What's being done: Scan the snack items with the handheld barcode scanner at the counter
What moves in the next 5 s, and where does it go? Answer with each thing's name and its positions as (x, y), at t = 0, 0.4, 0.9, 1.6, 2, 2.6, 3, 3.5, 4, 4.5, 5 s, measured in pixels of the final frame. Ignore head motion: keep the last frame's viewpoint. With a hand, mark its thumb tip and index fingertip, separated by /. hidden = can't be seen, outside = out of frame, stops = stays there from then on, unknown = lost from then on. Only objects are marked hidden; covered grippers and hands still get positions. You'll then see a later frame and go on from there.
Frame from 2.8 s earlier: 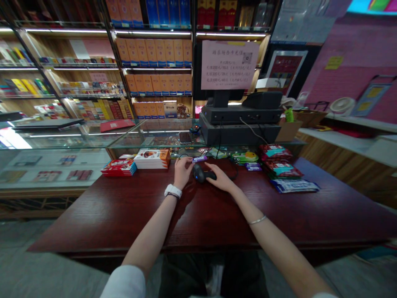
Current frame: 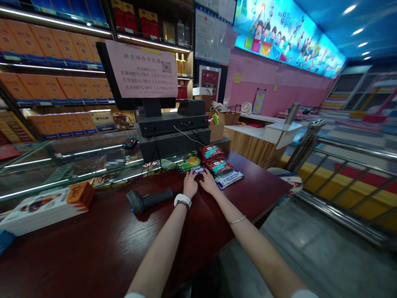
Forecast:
left hand: (193, 182)/(197, 173) (195, 182)/(197, 176) (195, 183)/(197, 176) (195, 189)/(197, 176) (170, 196)/(173, 180) (92, 218)/(95, 201) (54, 220)/(45, 209) (39, 219)/(27, 210) (36, 222)/(26, 214) (38, 224)/(26, 220) (33, 226)/(16, 224)
right hand: (201, 181)/(199, 174) (202, 181)/(198, 171) (202, 181)/(198, 171) (199, 179)/(197, 170) (179, 185)/(178, 172) (113, 213)/(107, 195) (83, 223)/(79, 205) (77, 214)/(71, 197) (74, 213)/(71, 198) (77, 209)/(75, 200) (76, 209)/(74, 198)

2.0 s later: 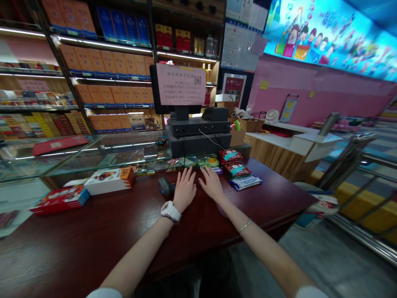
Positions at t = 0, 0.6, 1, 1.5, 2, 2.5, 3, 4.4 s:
white and orange snack box: (110, 175) (110, 175) (110, 175) (111, 177) (111, 176) (112, 178) (113, 176) (169, 167)
left hand: (193, 185)/(196, 173) (138, 190)/(140, 179) (115, 187)/(110, 179) (105, 185)/(99, 178) (103, 187)/(98, 181) (104, 188)/(98, 184) (104, 188)/(96, 185) (152, 178)/(155, 172)
right hand: (200, 178)/(200, 168) (152, 189)/(149, 175) (131, 193)/(129, 180) (126, 187)/(123, 174) (124, 187)/(122, 175) (125, 184)/(124, 178) (127, 183)/(126, 175) (187, 171)/(183, 165)

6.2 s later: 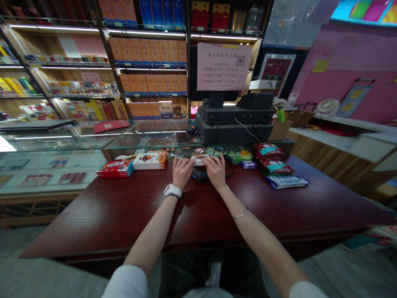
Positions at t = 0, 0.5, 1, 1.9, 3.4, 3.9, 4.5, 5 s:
black handheld barcode scanner: (200, 174) (200, 174) (199, 173) (201, 173) (203, 172) (194, 178) (188, 178) (200, 178)
white and orange snack box: (200, 160) (198, 161) (191, 156) (190, 158) (191, 158) (187, 157) (187, 157) (200, 162)
left hand: (193, 166)/(195, 161) (191, 164)/(192, 160) (182, 161)/(182, 158) (182, 162)/(182, 159) (183, 163)/(184, 160) (179, 160)/(180, 157) (178, 160)/(180, 158) (189, 164)/(192, 162)
right hand: (205, 164)/(201, 160) (205, 164)/(202, 158) (200, 178)/(203, 158) (205, 180)/(202, 166) (206, 179)/(202, 163) (198, 184)/(190, 172) (193, 181)/(186, 172) (208, 167)/(205, 156)

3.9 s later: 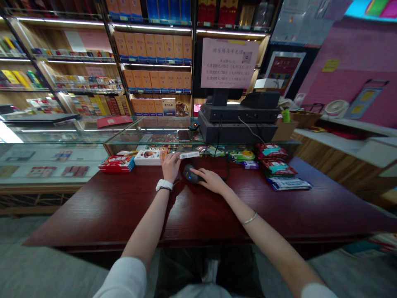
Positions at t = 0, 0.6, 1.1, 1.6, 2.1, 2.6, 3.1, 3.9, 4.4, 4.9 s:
white and orange snack box: (188, 154) (189, 154) (201, 160) (206, 157) (207, 160) (228, 171) (248, 183) (249, 183) (250, 180) (250, 174)
left hand: (180, 157)/(181, 155) (179, 157)/(181, 155) (190, 161)/(193, 159) (198, 166)/(204, 161) (197, 166)/(202, 165) (217, 178)/(222, 176) (235, 189)/(240, 190) (236, 197)/(243, 194) (235, 196)/(241, 191) (237, 191)/(241, 184)
right hand: (198, 182)/(190, 170) (194, 179)/(187, 169) (209, 165)/(207, 154) (209, 165)/(205, 160) (214, 166)/(209, 159) (242, 178)/(236, 173) (262, 192)/(255, 186) (261, 194)/(256, 191) (261, 193)/(256, 186) (255, 193)/(254, 182)

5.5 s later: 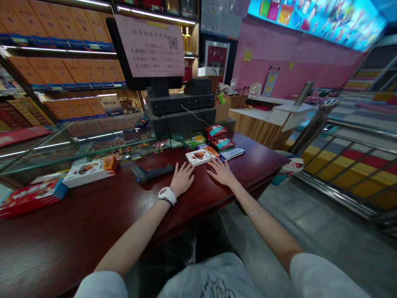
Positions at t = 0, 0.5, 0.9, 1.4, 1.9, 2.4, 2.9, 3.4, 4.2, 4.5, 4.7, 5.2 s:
white and orange snack box: (91, 170) (91, 170) (91, 170) (91, 170) (93, 169) (94, 169) (99, 171) (95, 170) (121, 152) (145, 145) (148, 143) (152, 150)
left hand: (193, 175)/(195, 168) (175, 174)/(179, 163) (130, 177)/(133, 167) (84, 184)/(86, 173) (79, 182)/(73, 174) (79, 183)/(72, 177) (83, 187)/(76, 179) (74, 186)/(76, 177) (98, 171)/(103, 162) (127, 160)/(131, 152) (132, 157)/(135, 149) (134, 161)/(137, 154)
right hand: (208, 171)/(207, 163) (188, 170)/(184, 157) (151, 174)/(145, 162) (109, 186)/(100, 176) (104, 180)/(99, 166) (109, 183)/(106, 171) (116, 178)/(115, 166) (113, 174)/(110, 166) (140, 158)/(134, 152) (161, 151)/(157, 145) (166, 148)/(162, 143) (166, 151)/(162, 145)

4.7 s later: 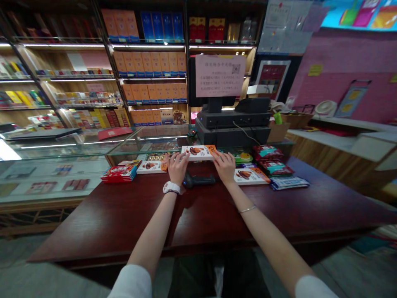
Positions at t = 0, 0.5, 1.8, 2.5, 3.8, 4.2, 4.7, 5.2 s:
black handheld barcode scanner: (197, 180) (197, 180) (197, 180) (197, 180) (191, 181) (192, 182) (197, 172) (198, 172)
white and orange snack box: (199, 152) (201, 158) (201, 163) (202, 164) (188, 162) stops
left hand: (187, 162)/(189, 155) (187, 165)/(190, 159) (190, 166)/(193, 163) (194, 168)/(196, 164) (180, 165)/(181, 163) stops
right hand: (215, 160)/(212, 154) (215, 163)/(211, 156) (213, 165)/(209, 162) (211, 166)/(207, 163) (192, 193)/(189, 174) (199, 187)/(191, 175) (202, 180)/(196, 164) (202, 180)/(197, 162)

